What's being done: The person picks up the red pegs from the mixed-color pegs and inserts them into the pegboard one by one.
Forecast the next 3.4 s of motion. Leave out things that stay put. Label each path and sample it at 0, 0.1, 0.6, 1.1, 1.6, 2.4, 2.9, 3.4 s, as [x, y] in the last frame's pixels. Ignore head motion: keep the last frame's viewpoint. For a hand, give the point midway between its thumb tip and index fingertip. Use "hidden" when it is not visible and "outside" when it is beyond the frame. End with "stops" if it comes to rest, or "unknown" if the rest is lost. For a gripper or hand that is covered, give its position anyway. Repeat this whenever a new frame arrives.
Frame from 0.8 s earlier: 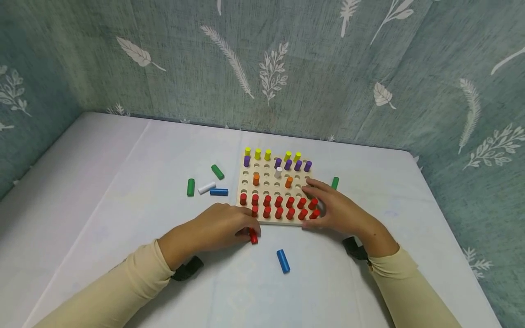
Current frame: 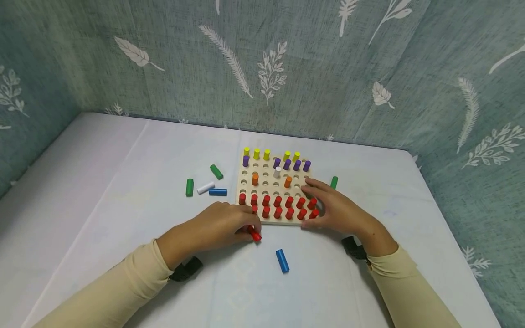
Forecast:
red cylindrical peg: [254, 234] [255, 233] [255, 224] [248, 214] [244, 210] stops
left hand: [249, 238] [250, 237] [249, 227] [243, 218] [238, 214] stops

